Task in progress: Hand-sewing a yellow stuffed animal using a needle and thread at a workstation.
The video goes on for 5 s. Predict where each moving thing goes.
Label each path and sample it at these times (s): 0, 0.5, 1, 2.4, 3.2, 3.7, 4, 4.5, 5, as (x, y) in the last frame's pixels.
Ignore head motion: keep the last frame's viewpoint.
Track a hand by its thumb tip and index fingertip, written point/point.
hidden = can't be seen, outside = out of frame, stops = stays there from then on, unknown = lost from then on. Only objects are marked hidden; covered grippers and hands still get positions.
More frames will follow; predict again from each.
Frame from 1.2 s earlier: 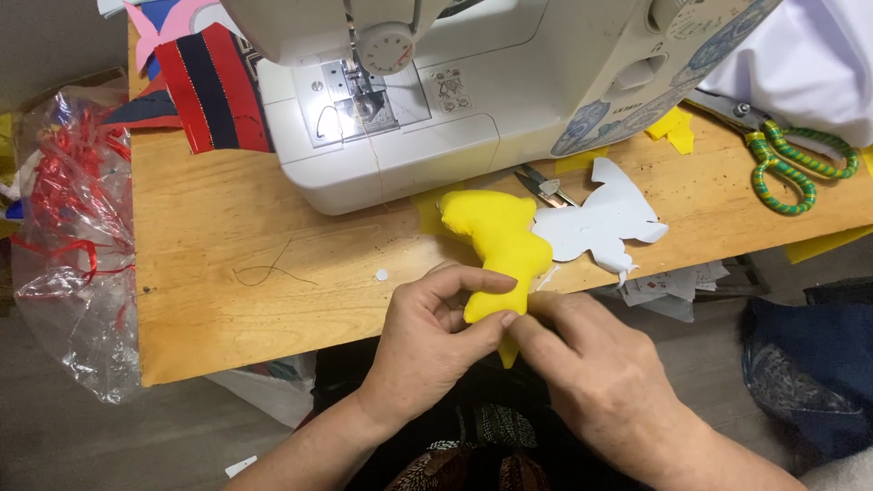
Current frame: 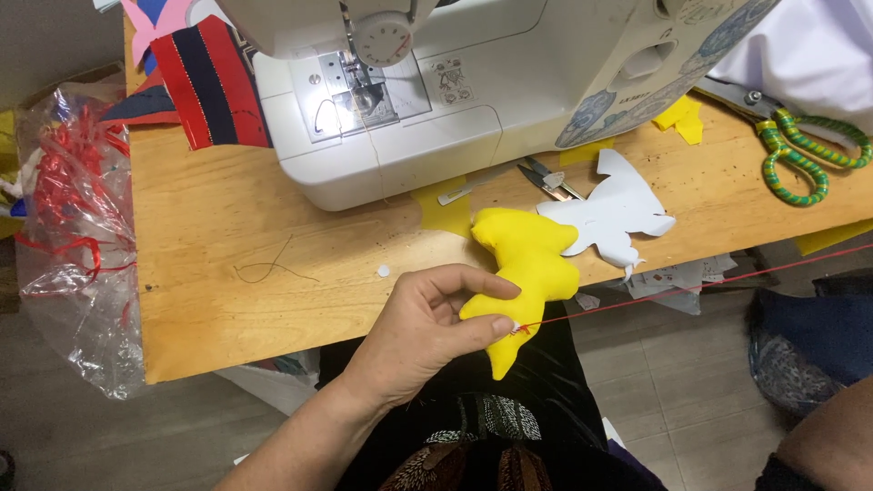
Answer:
needle with red thread: hidden hidden (599, 272) (529, 313) (534, 311) (531, 312) (530, 314) (533, 317) (531, 322)

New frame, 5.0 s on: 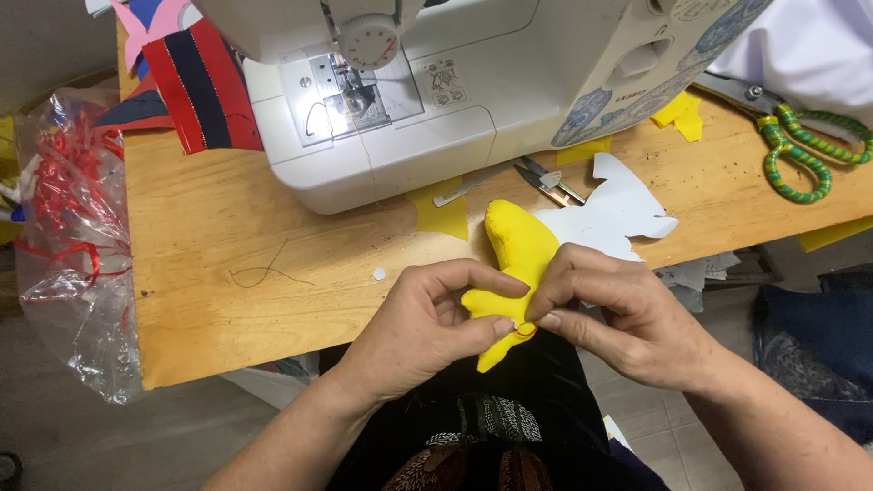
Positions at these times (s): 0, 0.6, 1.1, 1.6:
yellow stuffed animal: (518, 277) (519, 277) (519, 263) (516, 257)
needle with red thread: (527, 327) (527, 327) (527, 316) (527, 304)
left hand: (514, 324)/(527, 292) (513, 322)/(525, 290) (513, 310)/(518, 278) (517, 305)/(519, 273)
right hand: (543, 319)/(534, 324) (549, 316)/(534, 319) (531, 325)/(519, 304) (549, 322)/(516, 320)

